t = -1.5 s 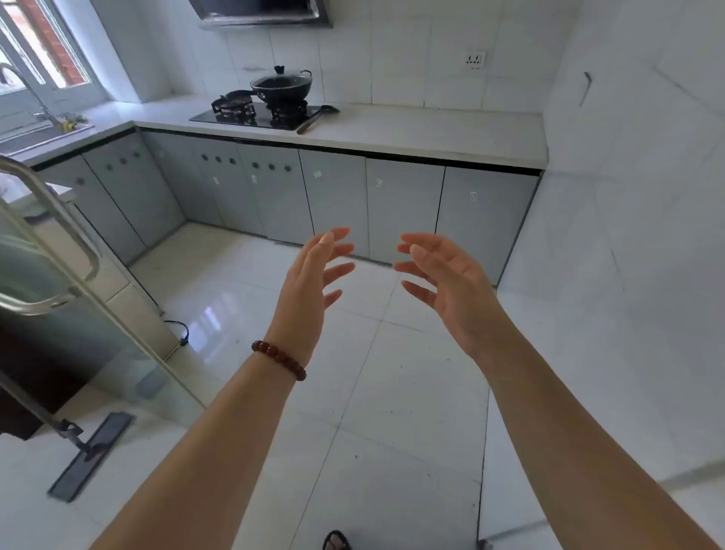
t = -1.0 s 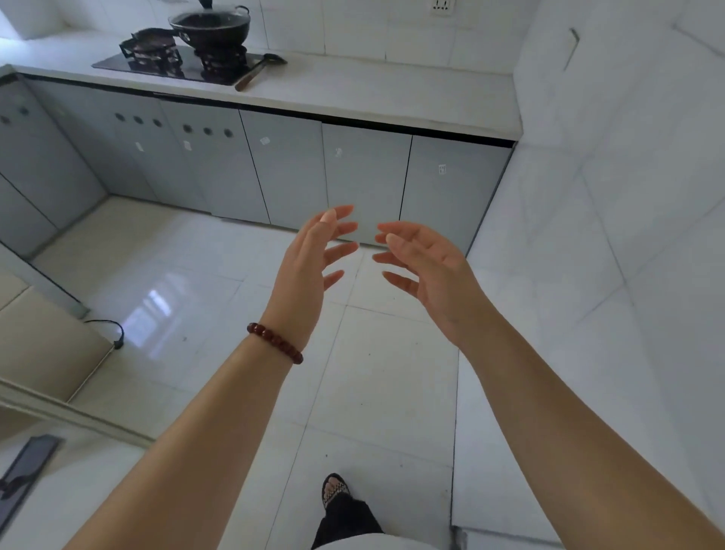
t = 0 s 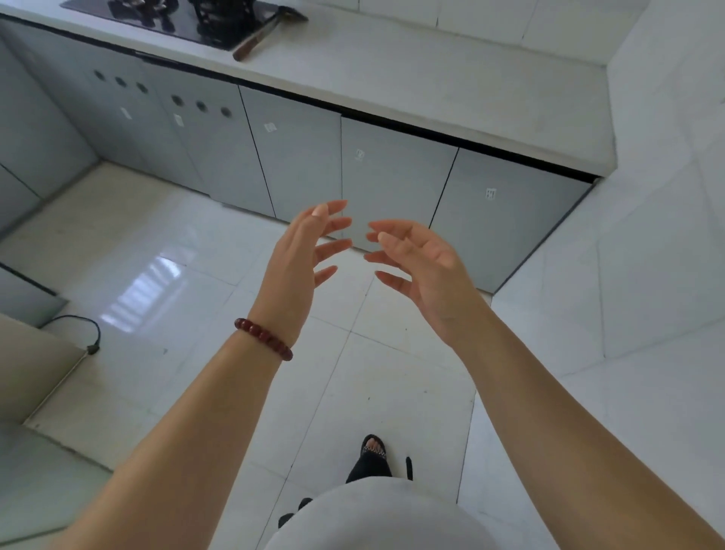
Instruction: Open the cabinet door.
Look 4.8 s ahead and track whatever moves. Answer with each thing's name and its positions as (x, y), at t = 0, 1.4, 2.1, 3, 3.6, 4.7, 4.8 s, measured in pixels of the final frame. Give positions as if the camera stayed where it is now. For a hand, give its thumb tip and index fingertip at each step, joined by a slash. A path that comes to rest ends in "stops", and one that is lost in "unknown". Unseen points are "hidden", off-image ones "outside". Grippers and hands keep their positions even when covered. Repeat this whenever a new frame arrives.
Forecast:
left hand: (322, 208)/(350, 203) (66, 8)/(90, 15) outside outside outside outside outside
right hand: (379, 235)/(369, 226) (96, 7)/(93, 15) outside outside outside outside outside

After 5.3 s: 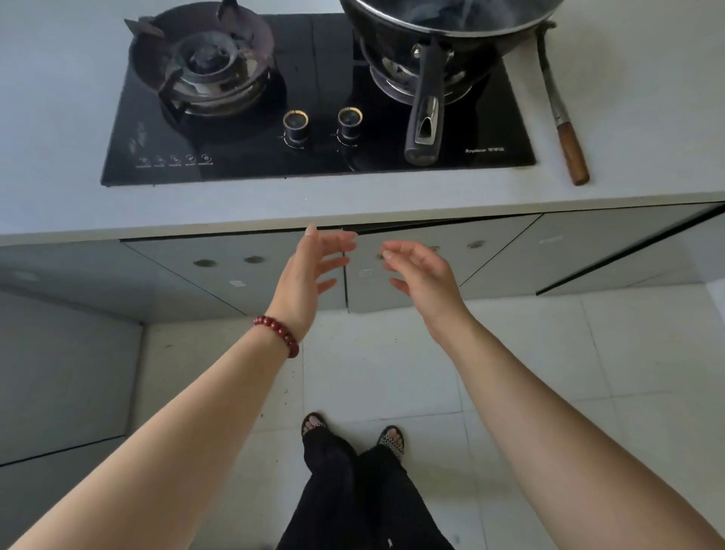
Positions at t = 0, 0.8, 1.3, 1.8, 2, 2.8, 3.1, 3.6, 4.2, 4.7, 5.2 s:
grey vented cabinet door, right-hinged: (436, 261) (436, 261) (436, 261) (427, 274) (428, 280) (446, 298) (459, 300) (483, 310) (493, 312) (501, 323) (501, 323)
left hand: (310, 225)/(358, 234) (304, 215)/(332, 224) (304, 224)/(324, 226) (338, 260)/(349, 256) (352, 267)/(362, 264) (404, 318)/(413, 331) (438, 349)/(439, 349) (526, 393)/(517, 390) (571, 391)/(555, 388) (502, 341)/(501, 343) (355, 288)/(376, 292)
right hand: (385, 252)/(382, 248) (383, 230)/(368, 232) (396, 234)/(366, 232) (417, 269)/(376, 268) (423, 281)/(381, 281) (469, 335)/(418, 337) (509, 366)/(457, 368) (591, 406)/(536, 403) (644, 409)/(591, 397) (579, 356)/(529, 351) (449, 299)/(411, 303)

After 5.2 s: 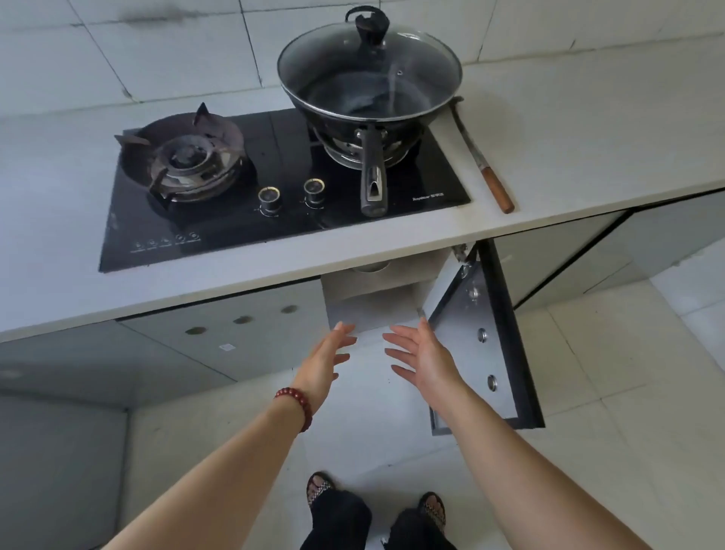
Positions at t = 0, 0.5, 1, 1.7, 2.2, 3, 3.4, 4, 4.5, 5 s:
grey vented cabinet door, left-hinged: (238, 335) (238, 335) (238, 335) (253, 330) (248, 342) (237, 377) (207, 394) (180, 407) (160, 426) (165, 428)
left hand: (339, 322)/(357, 324) (271, 307)/(292, 306) (269, 294)/(288, 288) (280, 301)/(297, 295) (268, 317)/(288, 307) (197, 450)/(229, 427) (136, 538)/(176, 500) outside outside outside
right hand: (419, 319)/(389, 329) (359, 292)/(329, 309) (347, 275)/(331, 286) (331, 299)/(317, 286) (338, 330)/(318, 306) (322, 438)/(298, 407) (281, 504)/(250, 475) outside/(201, 518) outside outside/(155, 523)

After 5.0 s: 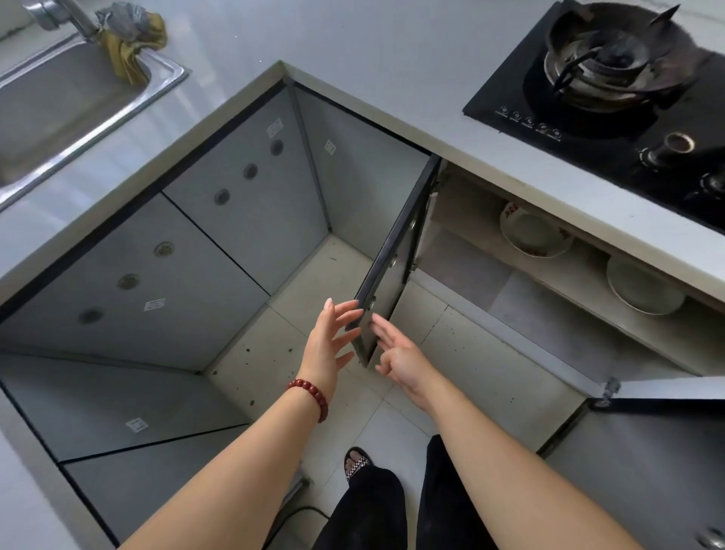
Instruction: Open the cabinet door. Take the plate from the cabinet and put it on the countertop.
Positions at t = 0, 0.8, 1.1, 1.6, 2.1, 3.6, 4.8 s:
white scalloped plate with red and orange pattern: (537, 229) (537, 229) (537, 229) (537, 229) (537, 229) (532, 255) (526, 261)
left hand: (330, 301)/(360, 303) (477, 246)/(499, 254) (502, 236)/(523, 243) (495, 236)/(508, 238) (496, 232)/(507, 233) (494, 223)/(496, 227) (456, 214)/(460, 228)
right hand: (386, 371)/(372, 315) (518, 299)/(512, 267) (545, 280)/(545, 265) (531, 268)/(539, 260) (549, 261)/(553, 254) (577, 265)/(575, 258) (592, 260)/(585, 258)

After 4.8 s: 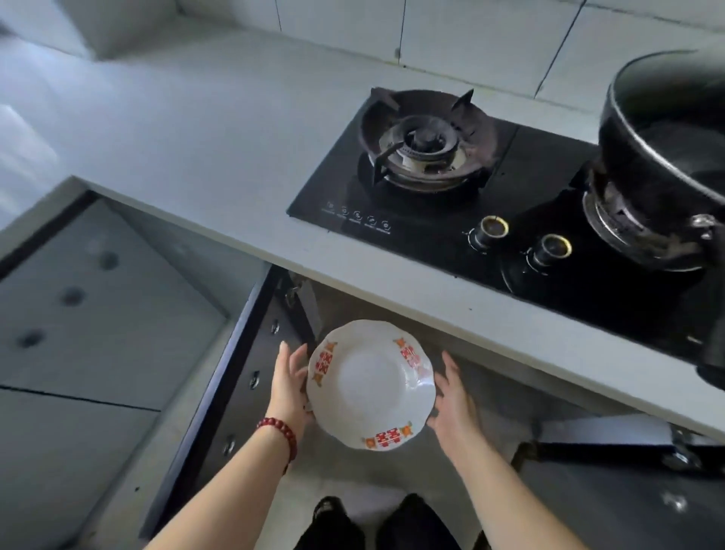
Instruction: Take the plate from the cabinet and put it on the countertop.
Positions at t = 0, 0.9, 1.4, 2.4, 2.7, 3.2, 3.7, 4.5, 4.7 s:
white scalloped plate with red and orange pattern: (370, 384) (264, 357) outside outside outside outside (169, 10) (223, 28) (225, 30)
left hand: (285, 341)/(308, 342) (36, 346)/(141, 319) outside outside outside outside outside outside/(190, 20) outside/(192, 21)
right hand: (446, 359)/(445, 349) (374, 289)/(378, 261) (152, 259)/(191, 245) (37, 86)/(66, 95) (79, 40)/(119, 61) outside outside/(239, 5) (258, 4)/(275, 22) (259, 5)/(277, 23)

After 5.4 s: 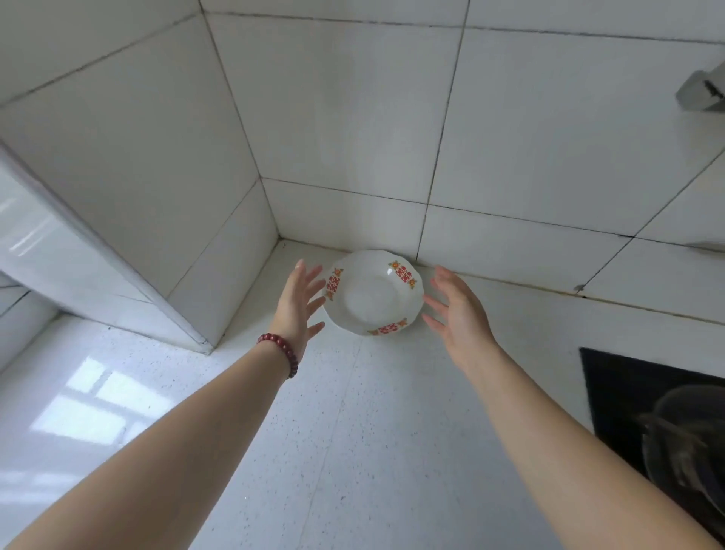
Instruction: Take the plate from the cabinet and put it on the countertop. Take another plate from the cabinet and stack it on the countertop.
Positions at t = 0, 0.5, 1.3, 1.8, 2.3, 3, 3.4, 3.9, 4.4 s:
left hand: (303, 261)/(325, 263) (251, 438)/(316, 402) unknown
right hand: (434, 277)/(433, 266) (444, 432)/(433, 407) unknown

